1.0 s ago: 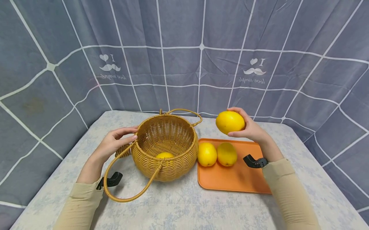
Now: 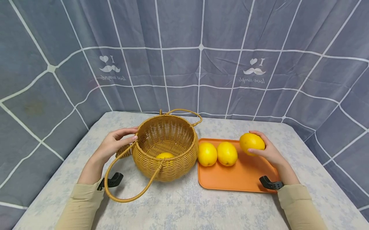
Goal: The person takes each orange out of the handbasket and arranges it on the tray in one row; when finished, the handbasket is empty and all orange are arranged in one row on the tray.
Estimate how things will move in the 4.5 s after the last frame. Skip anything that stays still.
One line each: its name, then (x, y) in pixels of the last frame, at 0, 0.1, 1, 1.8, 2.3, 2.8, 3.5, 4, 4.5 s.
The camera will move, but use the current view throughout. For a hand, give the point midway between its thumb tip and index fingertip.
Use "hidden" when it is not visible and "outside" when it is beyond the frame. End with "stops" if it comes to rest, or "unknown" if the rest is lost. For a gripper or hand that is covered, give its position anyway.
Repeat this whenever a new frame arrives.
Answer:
yellow-orange citrus fruit: (252, 144) (252, 146) (247, 155) stops
right hand: (247, 140) (247, 142) (242, 152) (242, 153) (240, 152) stops

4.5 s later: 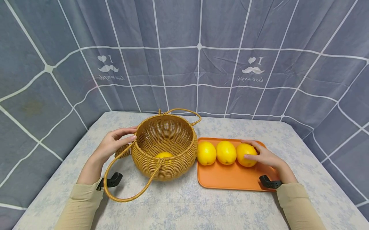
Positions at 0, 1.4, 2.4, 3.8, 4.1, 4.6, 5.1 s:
right hand: (241, 149) (241, 147) (244, 142) (163, 116) (151, 121) (145, 134) (149, 147)

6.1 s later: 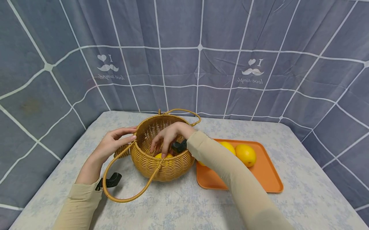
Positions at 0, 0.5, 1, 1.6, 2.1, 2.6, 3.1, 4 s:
yellow-orange citrus fruit: (163, 158) (160, 156) (160, 156) (155, 155) (155, 154) (153, 151) (156, 142) (201, 128)
right hand: (155, 155) (155, 156) (155, 156) (151, 155) (151, 156) (148, 151) (154, 138) (203, 126)

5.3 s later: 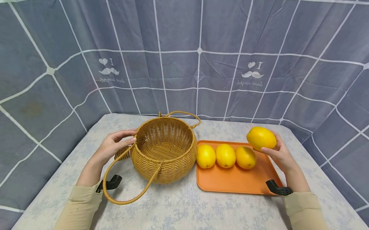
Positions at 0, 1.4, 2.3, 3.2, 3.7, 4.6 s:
yellow-orange citrus fruit: (262, 139) (271, 149) (269, 155) (266, 155) stops
right hand: (262, 139) (267, 147) (265, 153) (262, 153) stops

